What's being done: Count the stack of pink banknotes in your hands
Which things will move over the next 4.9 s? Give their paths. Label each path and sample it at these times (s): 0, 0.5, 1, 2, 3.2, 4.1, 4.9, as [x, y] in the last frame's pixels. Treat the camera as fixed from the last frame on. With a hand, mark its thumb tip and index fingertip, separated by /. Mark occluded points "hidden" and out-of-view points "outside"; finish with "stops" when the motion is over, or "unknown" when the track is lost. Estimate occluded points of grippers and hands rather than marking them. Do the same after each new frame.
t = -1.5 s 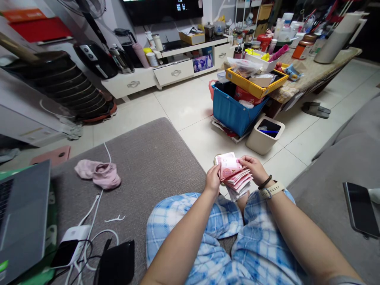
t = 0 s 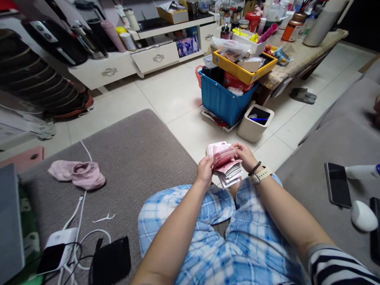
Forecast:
stack of pink banknotes: [225, 162] [226, 163] [226, 163] [227, 165] [214, 155] [220, 172] [209, 162]
left hand: [219, 156]/[218, 157] [219, 157]/[220, 157] [211, 154]/[213, 157] [217, 155]/[219, 156] [203, 151]/[215, 152] [221, 167]/[224, 156] [211, 161]/[213, 147]
right hand: [228, 147]/[233, 150] [227, 148]/[233, 152] [227, 150]/[232, 152] [227, 149]/[231, 152] [227, 164]/[221, 155] [214, 163]/[217, 167] [211, 165]/[218, 174]

